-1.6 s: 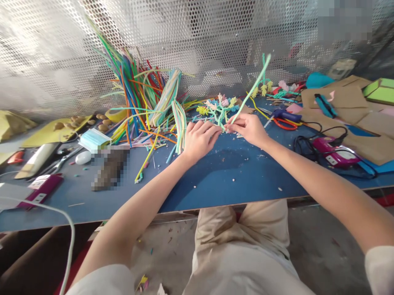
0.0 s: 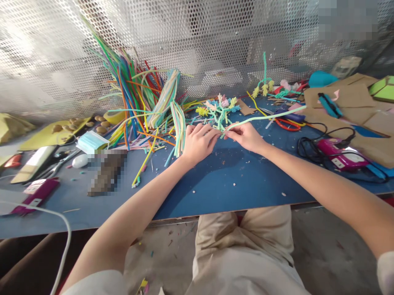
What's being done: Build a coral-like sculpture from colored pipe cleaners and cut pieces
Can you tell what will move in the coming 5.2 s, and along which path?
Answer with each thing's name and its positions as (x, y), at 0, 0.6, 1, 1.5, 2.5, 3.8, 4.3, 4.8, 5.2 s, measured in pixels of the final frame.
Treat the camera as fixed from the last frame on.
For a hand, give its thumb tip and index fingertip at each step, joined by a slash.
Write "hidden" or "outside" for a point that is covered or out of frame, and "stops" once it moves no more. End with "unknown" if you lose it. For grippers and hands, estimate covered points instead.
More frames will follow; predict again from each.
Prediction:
light green pipe cleaner: (265, 118) (264, 114) (259, 111) (266, 128) (259, 122) (247, 147) (240, 95) (247, 97) (223, 110)

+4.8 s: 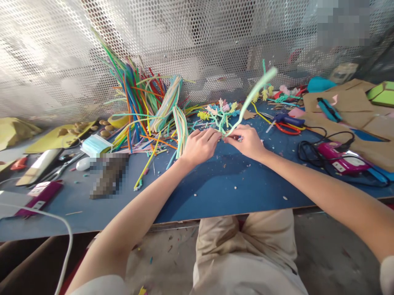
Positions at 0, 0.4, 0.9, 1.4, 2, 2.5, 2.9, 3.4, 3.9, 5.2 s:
light green pipe cleaner: (247, 102) (224, 114) (235, 96) (228, 97) (222, 96) (233, 149) (229, 100) (234, 110) (221, 107) (222, 115)

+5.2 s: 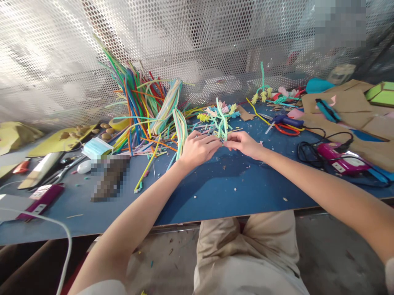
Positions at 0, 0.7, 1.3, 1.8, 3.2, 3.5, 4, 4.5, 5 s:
light green pipe cleaner: (222, 117) (224, 121) (230, 105) (220, 105) (226, 124) (236, 106) (261, 134) (239, 124) (246, 118)
left hand: (219, 145)/(220, 145) (213, 139)/(216, 140) (220, 146)/(221, 143) stops
right hand: (223, 145)/(227, 147) (232, 130)/(231, 137) (224, 146)/(224, 146) (224, 145)/(223, 144) (222, 145)/(223, 145) (223, 144)/(223, 144) (225, 144)/(223, 145) (223, 141)/(227, 146) (223, 144)/(223, 145)

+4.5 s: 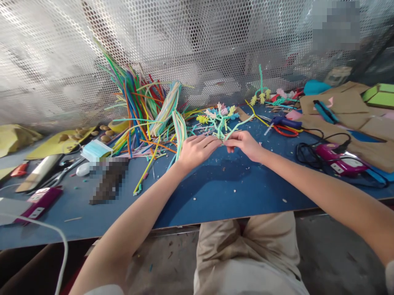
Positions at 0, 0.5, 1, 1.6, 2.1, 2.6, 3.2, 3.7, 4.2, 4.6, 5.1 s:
light green pipe cleaner: (238, 125) (245, 120) (260, 159) (244, 126) (258, 126) (246, 110) (231, 120) (217, 160) (222, 102) (234, 94) (222, 113)
left hand: (216, 146)/(220, 144) (218, 146)/(220, 144) (219, 145)/(220, 146) (217, 147)/(221, 145) (219, 146)/(219, 146) (220, 146)/(220, 143) (215, 145)/(221, 142) (219, 143)/(221, 142) (219, 143)/(222, 134) (224, 155)/(226, 154) (221, 144)/(220, 150)
right hand: (223, 143)/(226, 148) (223, 145)/(223, 147) (225, 147)/(222, 146) (221, 143)/(228, 148) (222, 145)/(223, 148) (224, 143)/(225, 146) (222, 144)/(226, 149) (226, 143)/(222, 144) (228, 140)/(226, 141) (231, 132)/(231, 136) (222, 140)/(225, 142)

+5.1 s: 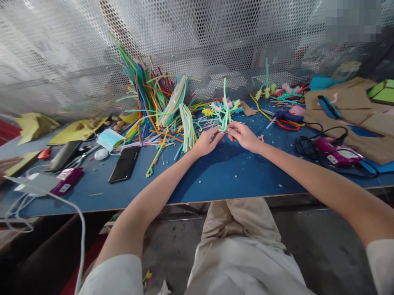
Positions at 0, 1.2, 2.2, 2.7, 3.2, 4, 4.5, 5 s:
light green pipe cleaner: (226, 105) (249, 105) (228, 105) (224, 99) (224, 95) (208, 103) (214, 99) (226, 93)
left hand: (224, 133)/(223, 139) (217, 135)/(215, 143) (218, 131)/(217, 138) (219, 129)/(219, 136) (225, 134)/(222, 142) (227, 138)/(230, 135) (226, 136)/(228, 134) (225, 134)/(224, 132)
right hand: (225, 129)/(228, 132) (236, 116)/(238, 121) (277, 85)/(263, 94) (252, 106)/(251, 97) (226, 134)/(223, 133) (227, 129)/(228, 130) (230, 135)/(225, 134) (231, 126)/(231, 128)

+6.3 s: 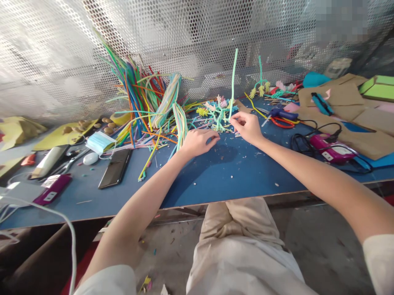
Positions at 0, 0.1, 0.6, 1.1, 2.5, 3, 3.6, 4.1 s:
light green pipe cleaner: (233, 84) (231, 85) (220, 117) (221, 84) (251, 118) (229, 129) (249, 100) (232, 107)
thin metal wire: hidden hidden hidden hidden (229, 95) (229, 94) (226, 58) (224, 63)
left hand: (218, 139)/(218, 137) (218, 135)/(218, 134) (221, 130)/(220, 132) (220, 130)/(217, 133) (221, 154)/(221, 150) (218, 152)/(216, 154) (219, 154)/(219, 155) (221, 155)/(220, 155)
right hand: (230, 120)/(231, 123) (229, 120)/(230, 123) (222, 130)/(222, 130) (222, 130)/(222, 130) (238, 109)/(240, 113) stops

